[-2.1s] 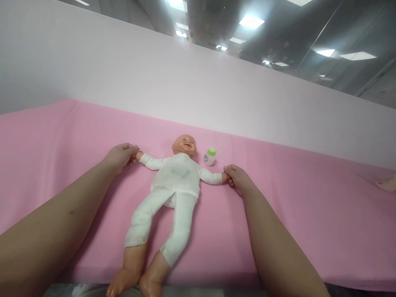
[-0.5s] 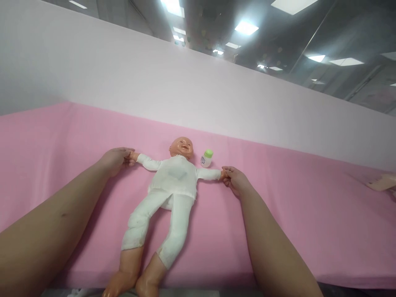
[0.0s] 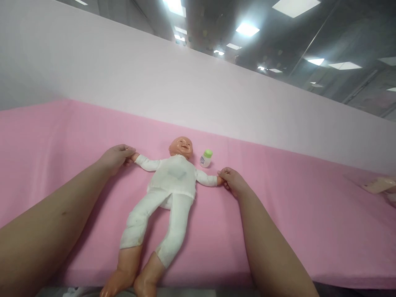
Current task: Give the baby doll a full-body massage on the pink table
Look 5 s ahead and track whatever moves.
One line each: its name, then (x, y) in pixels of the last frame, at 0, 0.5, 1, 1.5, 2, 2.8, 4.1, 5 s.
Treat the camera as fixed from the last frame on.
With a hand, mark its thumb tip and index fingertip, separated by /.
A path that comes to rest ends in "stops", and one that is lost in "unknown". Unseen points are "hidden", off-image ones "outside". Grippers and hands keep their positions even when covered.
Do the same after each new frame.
left hand: (137, 153)/(133, 154) (134, 153)/(133, 151) (147, 158)/(142, 156) (165, 178)/(169, 168) (166, 175)/(170, 165) (154, 157)/(151, 156) (142, 158)/(135, 156) (167, 180)/(174, 175)
right hand: (217, 173)/(223, 176) (222, 171)/(221, 172) (213, 172)/(215, 172) (193, 183)/(189, 173) (193, 180)/(191, 168) (212, 167)/(221, 157) unknown

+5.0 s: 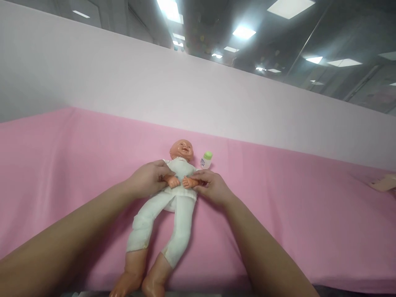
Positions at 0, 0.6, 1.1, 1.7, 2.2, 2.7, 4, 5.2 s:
left hand: (168, 183)/(175, 178) (140, 158)/(136, 159) (159, 166)/(159, 162) (166, 177)/(172, 172) (144, 159)/(141, 160) (163, 168)/(163, 162) (147, 162)/(143, 161) (143, 158)/(139, 157)
right hand: (194, 188)/(189, 178) (217, 170)/(221, 171) (204, 176)/(206, 166) (198, 182)/(193, 173) (217, 170)/(223, 171) (202, 176)/(204, 167) (215, 170)/(221, 166) (218, 166)/(220, 165)

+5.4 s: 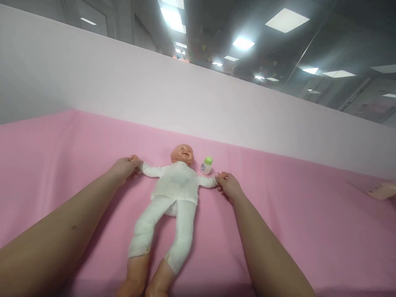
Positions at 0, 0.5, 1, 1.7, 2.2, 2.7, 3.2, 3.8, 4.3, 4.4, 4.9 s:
left hand: (145, 164)/(140, 164) (163, 179)/(168, 171) (166, 186)/(168, 185) (142, 168)/(136, 161) (148, 224)/(174, 197) (163, 198)/(175, 185) (166, 185)/(180, 179) (173, 224)/(189, 204) (169, 202)/(182, 187) (167, 195)/(179, 180) (170, 188)/(178, 175)
right hand: (215, 177)/(219, 176) (201, 184)/(197, 174) (196, 189)/(190, 179) (219, 175)/(229, 167) (217, 176)/(226, 169) (215, 167)/(223, 162) (193, 180)/(185, 171) unknown

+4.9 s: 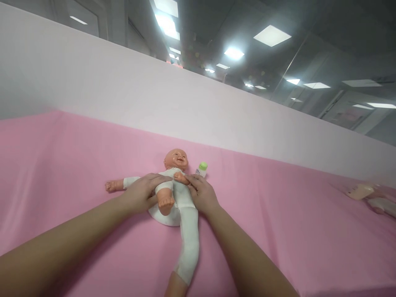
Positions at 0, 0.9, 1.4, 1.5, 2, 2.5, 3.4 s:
left hand: (165, 197)/(172, 182) (162, 211)/(179, 197) (161, 192)/(171, 183) (160, 192)/(171, 184) (170, 237)/(187, 235) (164, 215)/(184, 206) (164, 214)/(179, 201)
right hand: (190, 186)/(185, 176) (212, 178)/(221, 171) (189, 188)/(184, 178) (189, 188)/(186, 176) (215, 177)/(222, 174) (213, 178)/(220, 172) (213, 175)/(216, 169)

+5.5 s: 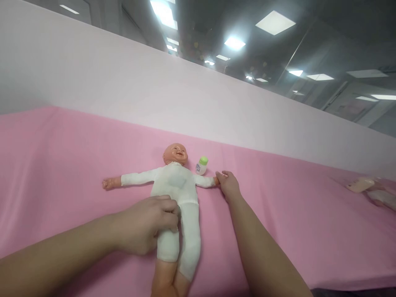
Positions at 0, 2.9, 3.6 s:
baby doll in white clothes: (174, 196) (175, 196) (166, 196)
left hand: (160, 235)/(175, 238) (165, 240)/(188, 233) (159, 187)/(159, 192)

